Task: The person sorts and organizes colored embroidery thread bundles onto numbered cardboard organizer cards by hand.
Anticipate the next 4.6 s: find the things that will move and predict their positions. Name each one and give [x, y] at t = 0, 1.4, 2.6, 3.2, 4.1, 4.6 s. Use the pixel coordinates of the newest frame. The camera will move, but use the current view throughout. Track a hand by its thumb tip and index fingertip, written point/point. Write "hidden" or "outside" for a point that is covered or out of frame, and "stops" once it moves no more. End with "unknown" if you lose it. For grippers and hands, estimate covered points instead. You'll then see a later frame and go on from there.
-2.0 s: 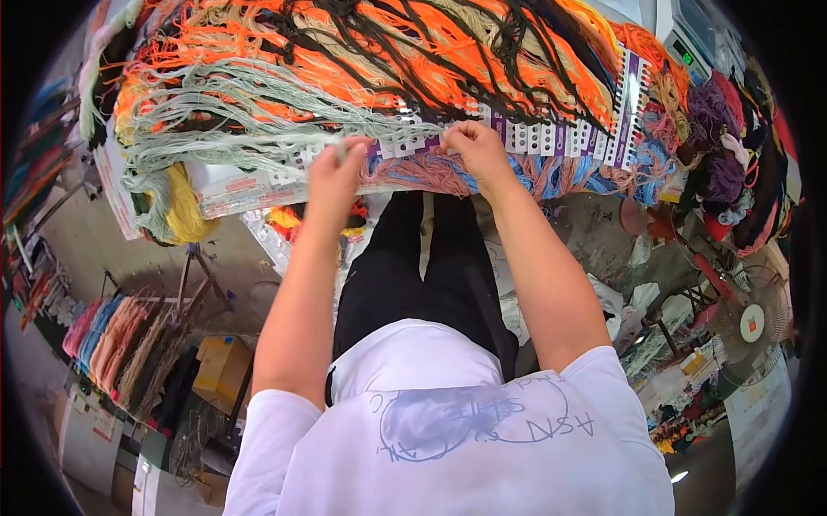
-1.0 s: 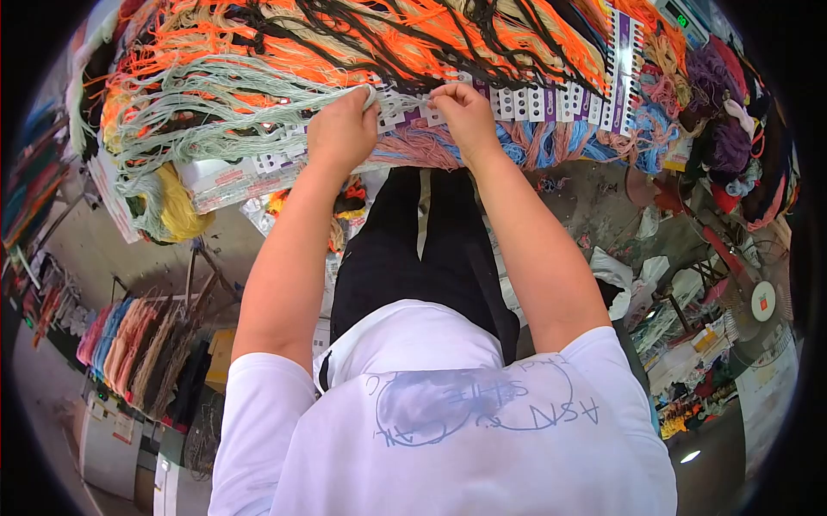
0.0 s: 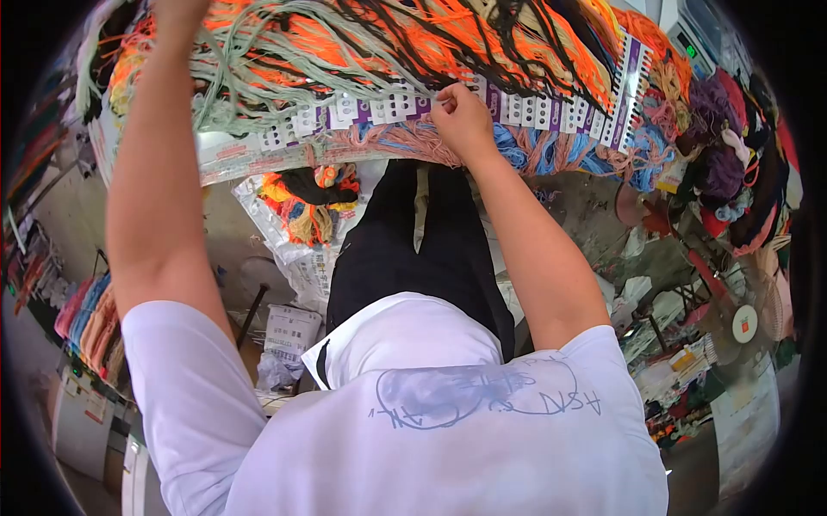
pale green thread bundle: hidden [307, 109] [287, 114] [300, 138] [298, 104] [304, 104]
left hand: outside [336, 110]/[337, 112] [269, 121]/[269, 123] [293, 147]/[311, 126] [296, 99]/[310, 98] [275, 113]/[289, 111]
right hand: [434, 110]/[441, 103] [348, 113]/[346, 98] [359, 111]/[354, 97] [345, 100]/[343, 92] [352, 119]/[348, 104] [354, 87]/[351, 82]

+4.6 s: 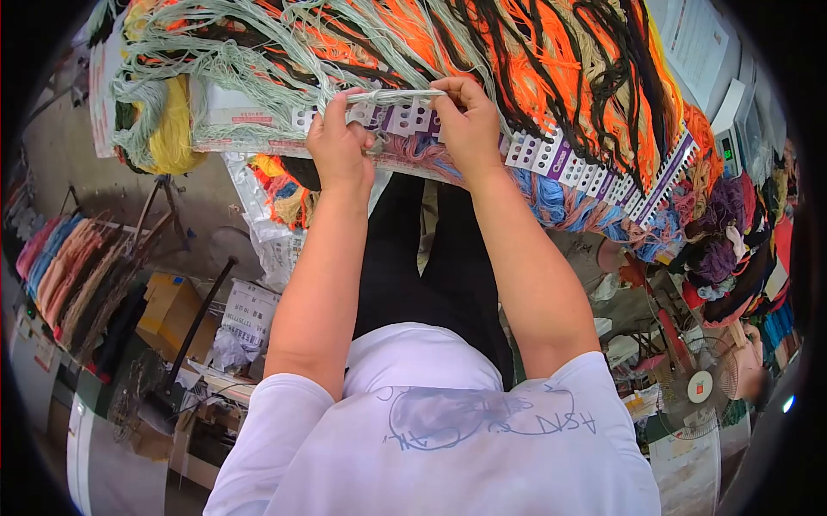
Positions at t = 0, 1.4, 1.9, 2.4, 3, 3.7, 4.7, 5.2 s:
pale green thread bundle: [375, 95] [376, 103] [304, 100] [257, 63] hidden hidden hidden hidden
pale green thread bundle: hidden hidden hidden hidden [358, 91] [338, 87] outside hidden
left hand: [338, 95]/[356, 98] [312, 115]/[329, 109] [184, 102]/[198, 96] [162, 74]/[178, 60] [389, 96]/[383, 100] [348, 90]/[348, 96] outside unknown
right hand: [437, 96]/[433, 89] [459, 76]/[449, 75] [429, 106]/[430, 97] [423, 105]/[433, 93] [456, 68]/[443, 75] [460, 65]/[446, 74] outside outside

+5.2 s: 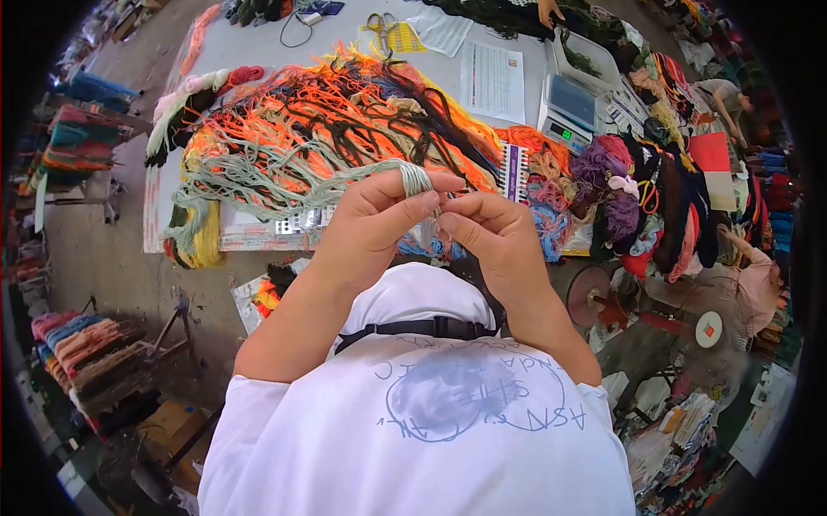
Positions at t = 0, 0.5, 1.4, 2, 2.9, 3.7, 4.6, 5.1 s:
pale green thread bundle: [412, 177] [485, 185] [486, 201] [495, 200] [490, 178] [596, 216] [417, 199] [404, 203]
left hand: [428, 198]/[449, 181] [494, 191]/[513, 186] [478, 199]/[504, 195] [483, 205]/[518, 203] [500, 196]/[496, 172] [112, 201]/[114, 205] [391, 213]/[393, 210] [395, 208]/[395, 208]
right hand: [447, 222]/[441, 211] [529, 218]/[518, 216] [524, 225]/[515, 226] [496, 237]/[483, 224] [519, 206]/[512, 209] [682, 262]/[680, 262] [400, 205]/[402, 206] [403, 212]/[401, 207]

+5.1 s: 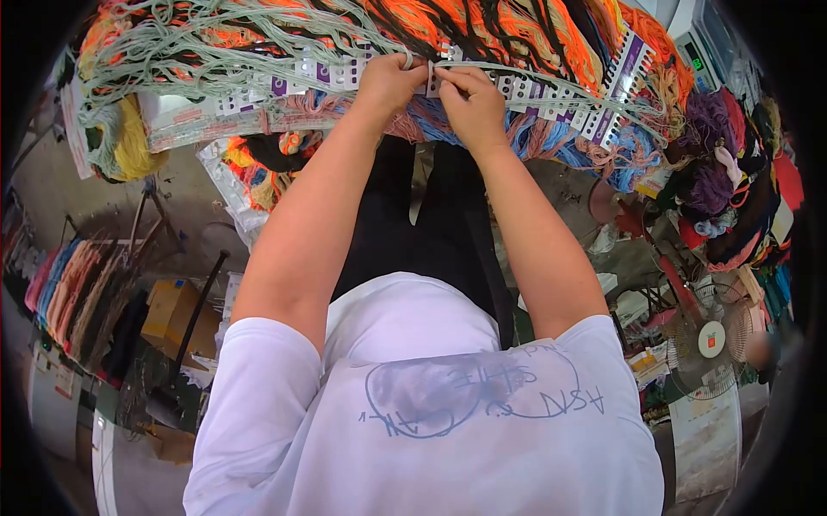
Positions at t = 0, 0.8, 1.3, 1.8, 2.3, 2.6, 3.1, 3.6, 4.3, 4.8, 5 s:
pale green thread bundle: [446, 64] [424, 62] outside [610, 395] hidden hidden hidden hidden hidden hidden hidden
left hand: [426, 69]/[425, 67] [408, 61]/[390, 60] outside unknown
right hand: [445, 84]/[441, 73] [462, 75]/[463, 63] [463, 69]/[465, 63] [634, 360]/[640, 275] unknown

